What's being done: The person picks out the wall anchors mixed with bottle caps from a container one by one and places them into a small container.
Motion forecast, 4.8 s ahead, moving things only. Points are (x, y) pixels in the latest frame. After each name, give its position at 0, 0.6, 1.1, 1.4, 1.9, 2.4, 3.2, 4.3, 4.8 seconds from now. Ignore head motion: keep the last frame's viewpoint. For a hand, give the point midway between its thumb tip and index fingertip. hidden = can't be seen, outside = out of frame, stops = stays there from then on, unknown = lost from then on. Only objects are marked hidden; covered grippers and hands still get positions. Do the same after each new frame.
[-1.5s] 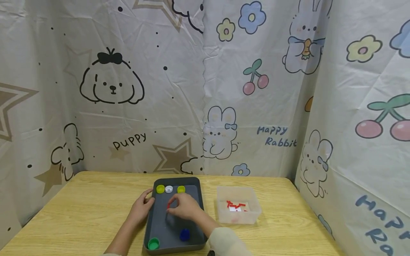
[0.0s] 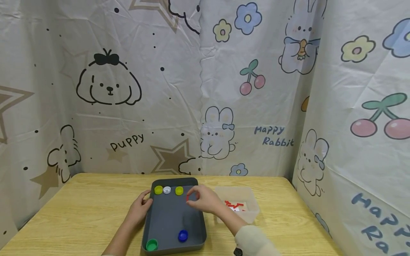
red plastic wall anchor: (188, 198) (198, 196) (204, 196) (208, 196) (214, 195) (221, 195) (232, 196) (246, 198) (245, 198)
right hand: (187, 198) (198, 196) (204, 195) (208, 195) (214, 195) (221, 194) (231, 195) (244, 196) (243, 196)

